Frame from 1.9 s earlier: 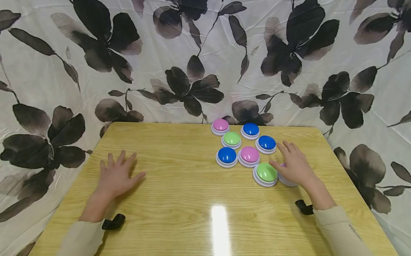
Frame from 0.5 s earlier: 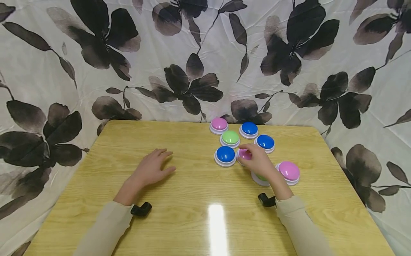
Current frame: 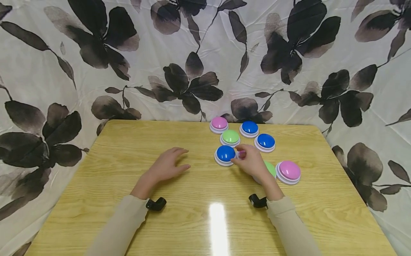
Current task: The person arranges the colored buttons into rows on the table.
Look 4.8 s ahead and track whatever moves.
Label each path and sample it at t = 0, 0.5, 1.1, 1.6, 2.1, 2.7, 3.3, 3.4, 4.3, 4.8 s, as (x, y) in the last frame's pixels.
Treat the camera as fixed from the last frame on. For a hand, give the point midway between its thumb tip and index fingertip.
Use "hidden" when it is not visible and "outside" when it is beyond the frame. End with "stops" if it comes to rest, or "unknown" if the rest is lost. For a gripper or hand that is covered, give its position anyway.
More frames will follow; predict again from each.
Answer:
blue button with white base: (225, 154) (225, 154) (226, 155) (225, 155) (217, 158) (212, 152) stops
left hand: (184, 157) (200, 157) (212, 155) (214, 156) (206, 158) (200, 152) stops
right hand: (226, 153) (226, 157) (225, 157) (224, 158) (216, 159) (211, 153) stops

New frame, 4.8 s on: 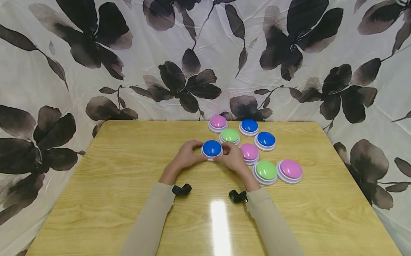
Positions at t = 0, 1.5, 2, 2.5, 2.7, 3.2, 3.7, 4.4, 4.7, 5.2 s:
green button with white base: (265, 171) (265, 171) (265, 171) (266, 170) (265, 171) (265, 171) (259, 171) (233, 163) (221, 159) (202, 152)
left hand: (201, 150) (239, 165) (247, 168) (252, 170) (254, 172) (253, 172) (247, 171) (221, 163) (209, 159) (190, 153)
right hand: (211, 151) (265, 160) (265, 168) (264, 169) (264, 170) (262, 172) (256, 171) (230, 163) (218, 159) (199, 152)

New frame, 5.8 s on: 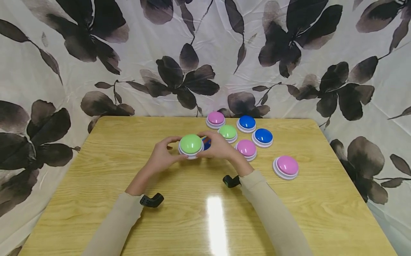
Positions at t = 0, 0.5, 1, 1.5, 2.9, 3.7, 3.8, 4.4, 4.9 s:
green button with white base: (191, 145) (184, 142) (183, 141) (184, 142) (187, 145) stops
left hand: (180, 146) (174, 142) (173, 142) (175, 143) (178, 146) (174, 142) (173, 139) (202, 144) (229, 151)
right hand: (191, 145) (184, 141) (182, 141) (183, 142) (187, 144) (191, 136) (194, 132) (226, 133) (237, 138)

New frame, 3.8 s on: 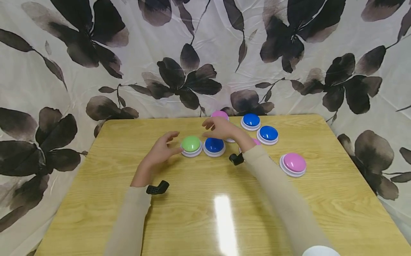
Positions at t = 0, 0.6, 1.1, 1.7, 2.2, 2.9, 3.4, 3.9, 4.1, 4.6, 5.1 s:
pink button with white base: (253, 146) (253, 146) (253, 146) (251, 148) (251, 148) (251, 151) (249, 152) (226, 157) (214, 160) (193, 162) (180, 157)
left hand: (176, 140) (205, 144) (233, 150) (237, 148) (239, 147) (240, 150) (238, 151) (216, 157) (204, 159) (185, 162) (172, 157)
right hand: (197, 132) (229, 132) (240, 136) (247, 145) (247, 148) (247, 151) (245, 152) (224, 158) (211, 159) (192, 162) (180, 156)

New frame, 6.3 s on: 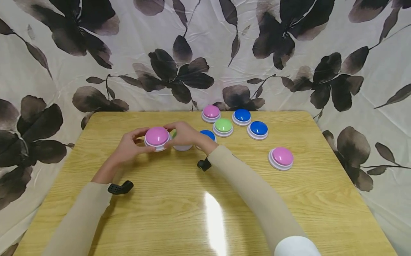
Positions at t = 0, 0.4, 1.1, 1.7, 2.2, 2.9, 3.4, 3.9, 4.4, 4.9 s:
left hand: (149, 138) (150, 135) (151, 133) (152, 136) (152, 137) (152, 138) (152, 141) (151, 140) (151, 141) (146, 130)
right hand: (158, 136) (158, 133) (157, 132) (158, 134) (158, 136) (158, 137) (158, 137) (158, 137) (167, 122) (200, 120)

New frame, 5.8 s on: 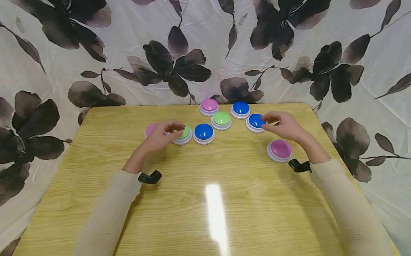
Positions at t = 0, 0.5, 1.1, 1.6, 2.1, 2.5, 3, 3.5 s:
pink button with white base: (280, 150) (280, 150) (280, 150) (280, 149) (262, 148) (241, 146) (224, 147) (223, 147)
left hand: (178, 129) (194, 138) (199, 149) (197, 159) (199, 158) (200, 154) (204, 150) (210, 148)
right hand: (255, 123) (271, 139) (274, 146) (271, 149) (253, 147) (234, 146) (218, 147) (216, 148)

